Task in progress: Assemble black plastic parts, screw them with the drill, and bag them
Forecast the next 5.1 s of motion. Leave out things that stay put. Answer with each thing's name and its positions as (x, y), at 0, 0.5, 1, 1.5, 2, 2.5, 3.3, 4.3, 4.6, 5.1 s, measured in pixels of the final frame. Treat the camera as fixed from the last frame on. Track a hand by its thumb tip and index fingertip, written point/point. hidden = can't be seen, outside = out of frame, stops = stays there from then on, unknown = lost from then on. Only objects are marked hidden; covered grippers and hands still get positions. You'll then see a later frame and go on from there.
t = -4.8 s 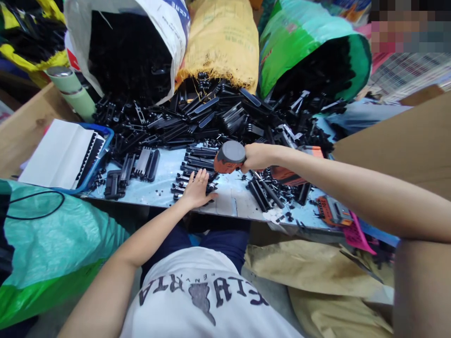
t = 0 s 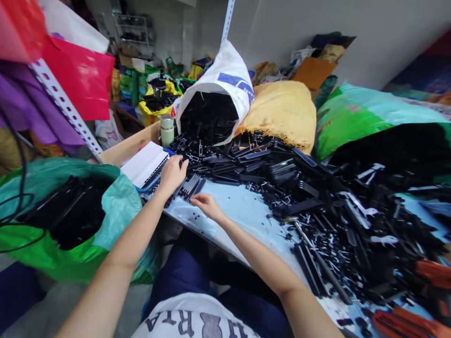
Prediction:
black plastic hinge arm: hidden hidden hidden (236, 198) (242, 223) (241, 219) (258, 226) (257, 224) (260, 229) (256, 227)
slotted black plastic plate: hidden hidden hidden (255, 201) (252, 228) (260, 239) (255, 250) (254, 244) (258, 247) (247, 246)
left hand: (187, 160)/(185, 157) (212, 120)/(203, 115) (214, 137)/(211, 136) (224, 202)/(223, 201) (238, 226)/(238, 223) (240, 222)/(240, 215) (249, 233)/(253, 225) (251, 228)/(250, 220) (249, 239)/(254, 229) (247, 234)/(247, 226)
right hand: (190, 200)/(191, 202) (227, 204)/(223, 200) (254, 161)/(250, 155) (261, 205)/(261, 203) (254, 229)/(251, 221) (259, 249)/(250, 242) (259, 230)/(252, 218) (257, 222)/(256, 210) (259, 221)/(257, 219) (259, 219)/(255, 219)

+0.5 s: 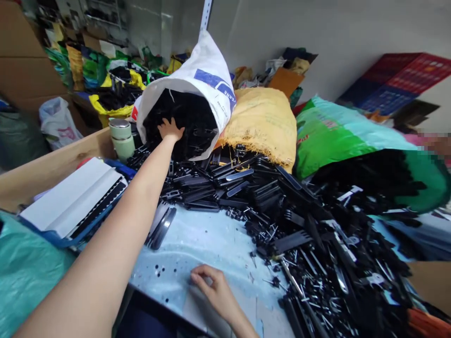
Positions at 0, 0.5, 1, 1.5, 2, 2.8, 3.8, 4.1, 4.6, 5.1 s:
black plastic hinge arm: hidden hidden (212, 254) (220, 291) (218, 296) (244, 323) (241, 310) (246, 320) (239, 310) (220, 334)
slotted black plastic plate: hidden hidden (235, 232) (232, 273) (241, 290) (237, 319) (235, 312) (241, 318) (227, 312) (231, 310)
left hand: (184, 128)/(173, 119) (186, 150)/(182, 148) (196, 253)/(195, 250) (214, 286)/(215, 279) (216, 291)/(217, 272) (229, 318)/(235, 298) (232, 305)/(230, 283) (230, 323)/(236, 302) (226, 309)/(227, 293) (203, 323)/(203, 310)
right hand: (200, 254)/(195, 247) (235, 186)/(230, 177) (244, 247)/(243, 244) (235, 292)/(231, 272) (242, 324)/(230, 312) (244, 310)/(233, 278) (241, 296)/(238, 267) (243, 295)/(240, 284) (243, 287)/(237, 278) outside/(224, 315)

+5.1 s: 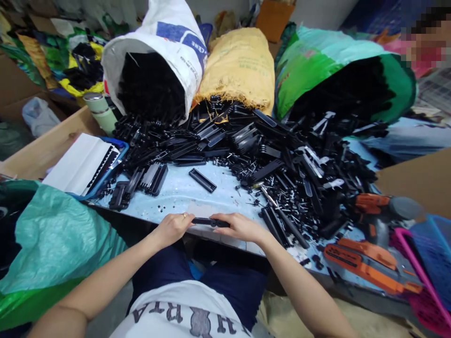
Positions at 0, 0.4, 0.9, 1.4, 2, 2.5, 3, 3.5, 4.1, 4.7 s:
black plastic hinge arm: (201, 222) (197, 221) (199, 224) (188, 230) (188, 230) (194, 226) hidden hidden hidden hidden
slotted black plastic plate: (220, 223) (230, 223) (242, 222) stops
black plastic hinge arm: hidden hidden hidden hidden (188, 210) (180, 196) (178, 200) stops
black plastic hinge arm: hidden hidden hidden hidden hidden hidden hidden hidden (215, 192) (210, 221)
left hand: (193, 224)/(194, 220) (189, 224)/(186, 228) (195, 230)/(194, 230) (150, 131)/(150, 136) (192, 211)/(192, 213) (176, 199)/(176, 201) (172, 177)/(168, 170) (181, 121)/(178, 117) (211, 196)/(211, 199) (204, 224)/(202, 227)
right hand: (216, 232)/(210, 221) (215, 224)/(216, 209) (199, 229)/(204, 231) (200, 218)/(201, 206) (192, 215)/(195, 215) (194, 229)/(197, 209) unknown

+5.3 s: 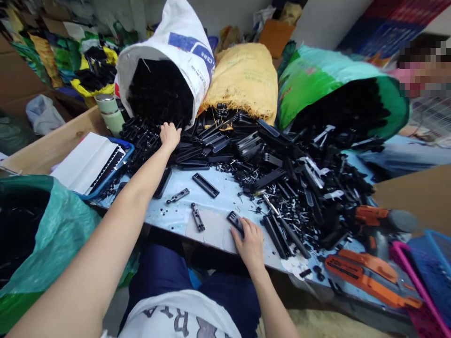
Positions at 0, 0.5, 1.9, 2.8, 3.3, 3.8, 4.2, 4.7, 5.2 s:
black plastic hinge arm: hidden hidden (215, 208) (201, 213) (201, 213) (201, 213) (201, 213) (201, 213) (201, 209)
black plastic hinge arm: hidden hidden hidden hidden (194, 193) (193, 203) (201, 202) stops
black plastic hinge arm: hidden hidden hidden hidden hidden hidden hidden (195, 191) (196, 205)
left hand: (178, 130)/(173, 128) (183, 125)/(183, 124) (185, 202)/(185, 195) (180, 154)/(183, 156) (194, 198)/(192, 194) (194, 199)/(193, 197) (155, 139)/(152, 135) (200, 188)/(195, 186) (201, 201)/(197, 200)
right hand: (233, 229)/(238, 218) (226, 215)/(228, 205) (215, 218)/(214, 212) (207, 193)/(217, 174) (204, 202)/(202, 198) (205, 209)/(204, 205) (207, 214)/(207, 207) (198, 201)/(197, 204) (201, 217)/(197, 218)

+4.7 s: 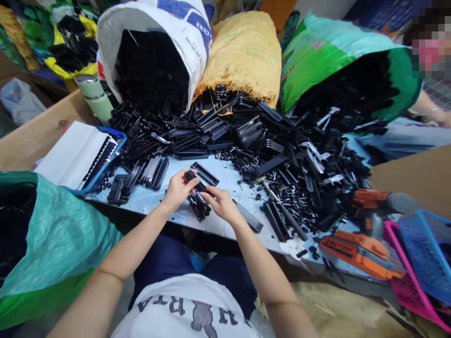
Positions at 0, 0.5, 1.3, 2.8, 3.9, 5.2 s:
black plastic hinge arm: (197, 207) (197, 207) (200, 200) (207, 216) stops
black plastic hinge arm: (202, 205) (202, 200) (202, 194) (206, 199) (207, 205) hidden
black plastic hinge arm: (195, 181) (197, 196) (178, 176) (178, 176) (178, 176) (191, 186)
left hand: (201, 179)/(196, 176) (202, 192)/(198, 190) (191, 197)/(194, 191) (203, 199)/(204, 197) (206, 203)/(207, 203) (196, 183)/(190, 181)
right hand: (200, 192)/(198, 194) (203, 208)/(198, 209) (201, 204)/(205, 195) (210, 203)/(210, 200) (212, 210)/(208, 209) (197, 198)/(194, 195)

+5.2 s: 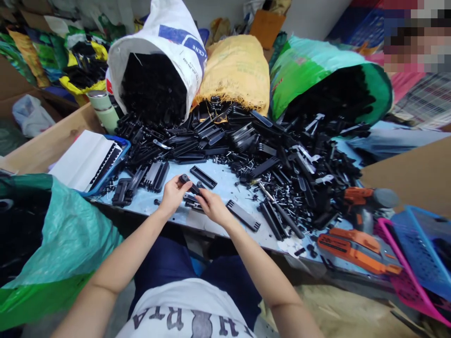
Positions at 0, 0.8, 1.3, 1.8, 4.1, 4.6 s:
black plastic hinge arm: (190, 185) (173, 202) (175, 191) (171, 188) (180, 191) (178, 192)
left hand: (194, 182)/(188, 181) (176, 199)/(174, 193) (179, 193)/(179, 193) (176, 189)/(174, 189) (181, 196)/(177, 192) (179, 196)/(176, 190)
right hand: (196, 196)/(193, 195) (185, 200)/(187, 193) (178, 205)/(182, 212) (182, 204)/(187, 201) unknown

